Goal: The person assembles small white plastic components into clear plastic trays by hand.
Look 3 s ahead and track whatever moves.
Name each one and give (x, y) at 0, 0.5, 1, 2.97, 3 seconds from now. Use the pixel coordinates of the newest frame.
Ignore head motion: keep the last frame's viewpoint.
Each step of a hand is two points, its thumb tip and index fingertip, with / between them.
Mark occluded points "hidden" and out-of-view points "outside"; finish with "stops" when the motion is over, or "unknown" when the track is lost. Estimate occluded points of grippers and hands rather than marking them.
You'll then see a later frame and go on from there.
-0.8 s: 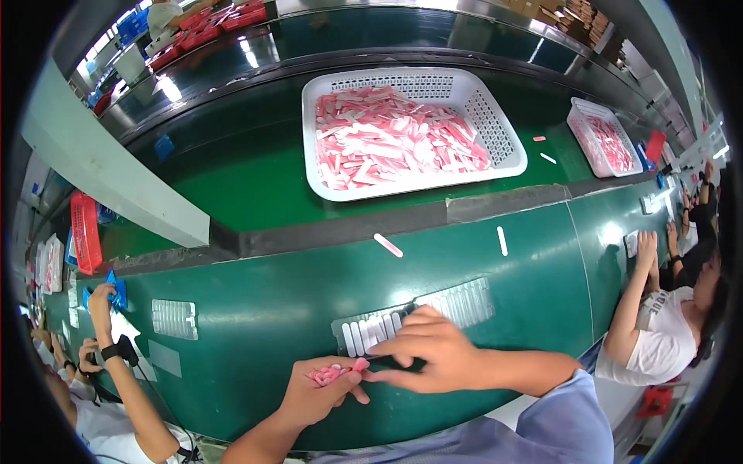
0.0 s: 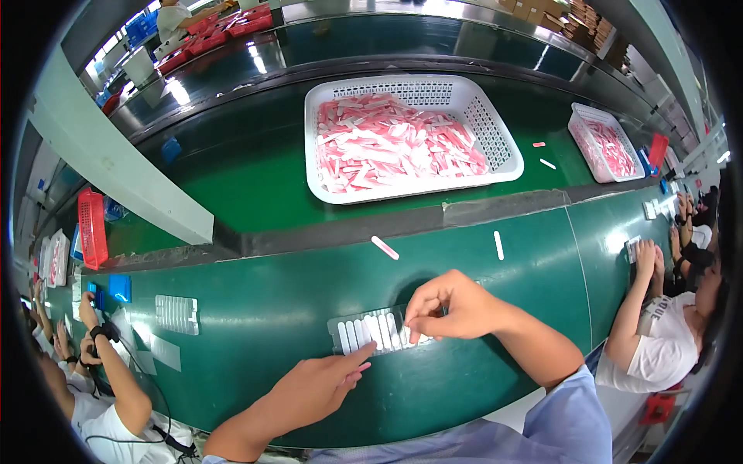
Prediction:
left hand: (358, 378)/(375, 346) (355, 371)/(373, 345) (355, 377)/(376, 348) (376, 382)/(389, 368) (377, 381)/(389, 368)
right hand: (414, 325)/(413, 324) (407, 324)/(394, 303) (382, 330)/(379, 311) (443, 316)/(433, 300) (442, 316)/(429, 298)

